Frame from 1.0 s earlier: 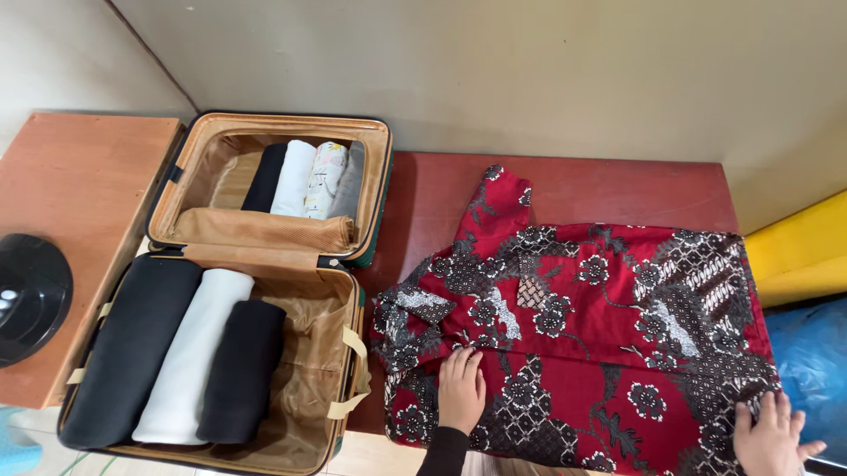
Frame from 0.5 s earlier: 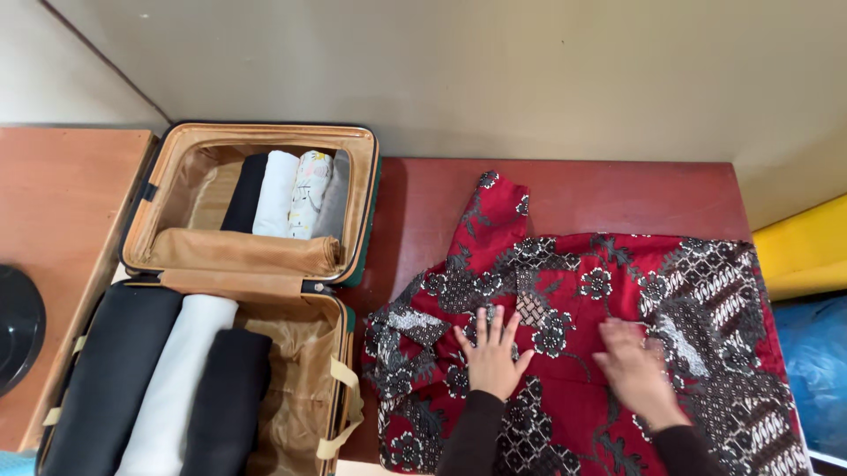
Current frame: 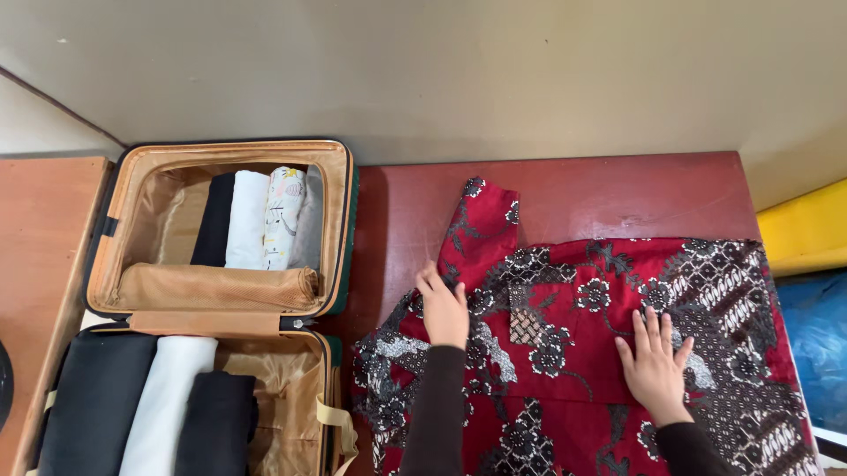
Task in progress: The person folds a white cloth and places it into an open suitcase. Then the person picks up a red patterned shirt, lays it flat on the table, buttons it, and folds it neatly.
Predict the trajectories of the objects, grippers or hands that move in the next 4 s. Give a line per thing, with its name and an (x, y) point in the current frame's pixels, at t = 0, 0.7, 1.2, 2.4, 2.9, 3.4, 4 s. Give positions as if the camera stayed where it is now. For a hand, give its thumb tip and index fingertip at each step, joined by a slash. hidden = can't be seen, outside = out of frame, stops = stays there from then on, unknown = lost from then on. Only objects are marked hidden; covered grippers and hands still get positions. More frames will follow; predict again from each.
red patterned batik shirt: (576, 364) (583, 364) (581, 363) (581, 365) (581, 378) (584, 389) (577, 355)
left hand: (459, 286)/(436, 270) (514, 312)/(492, 274) (549, 354)/(541, 314) (504, 309)/(484, 278) (533, 375)/(516, 338) (508, 440)/(492, 405) (482, 387)/(463, 355)
right hand: (621, 343)/(641, 314) (617, 351)/(637, 319) (715, 328)/(747, 309) (700, 323)/(725, 308) (773, 394)/(821, 377) (711, 463)/(752, 429) (730, 412)/(768, 384)

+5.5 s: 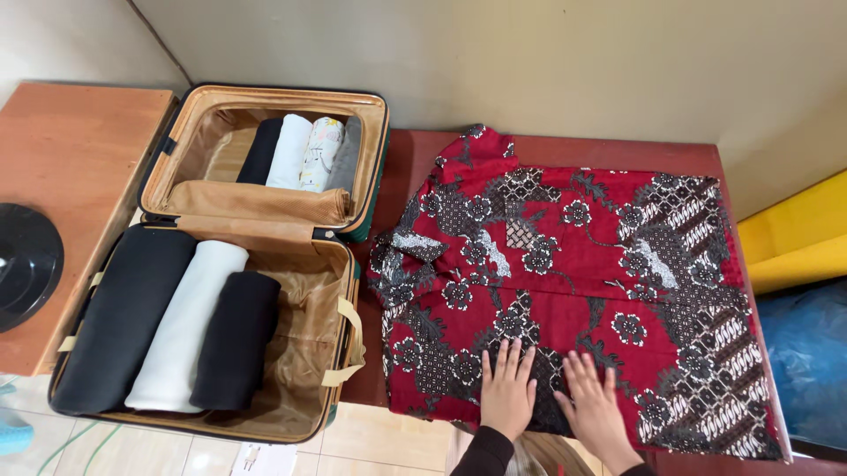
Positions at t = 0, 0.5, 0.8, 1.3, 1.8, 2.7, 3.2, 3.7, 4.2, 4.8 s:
red patterned batik shirt: (561, 284) (550, 286) (556, 281) (554, 277) (553, 276) (550, 284) (549, 285) (539, 289) (552, 289) (556, 293)
left hand: (528, 377)/(521, 343) (431, 356)/(413, 329) (438, 357)/(420, 326) (428, 363)/(419, 331) (427, 363)/(419, 330) (424, 366)/(417, 335) (424, 365)/(418, 333) (424, 365)/(417, 333) (422, 366)/(417, 333) (460, 310)/(449, 278)
right hand: (572, 388)/(587, 354) (624, 368)/(654, 350) (497, 381)/(503, 346) (532, 359)/(554, 331) (616, 350)/(649, 337) (592, 361)/(624, 353) (581, 365)/(606, 344) (488, 380)/(507, 348) (560, 368)/(590, 344) (640, 344)/(685, 331)

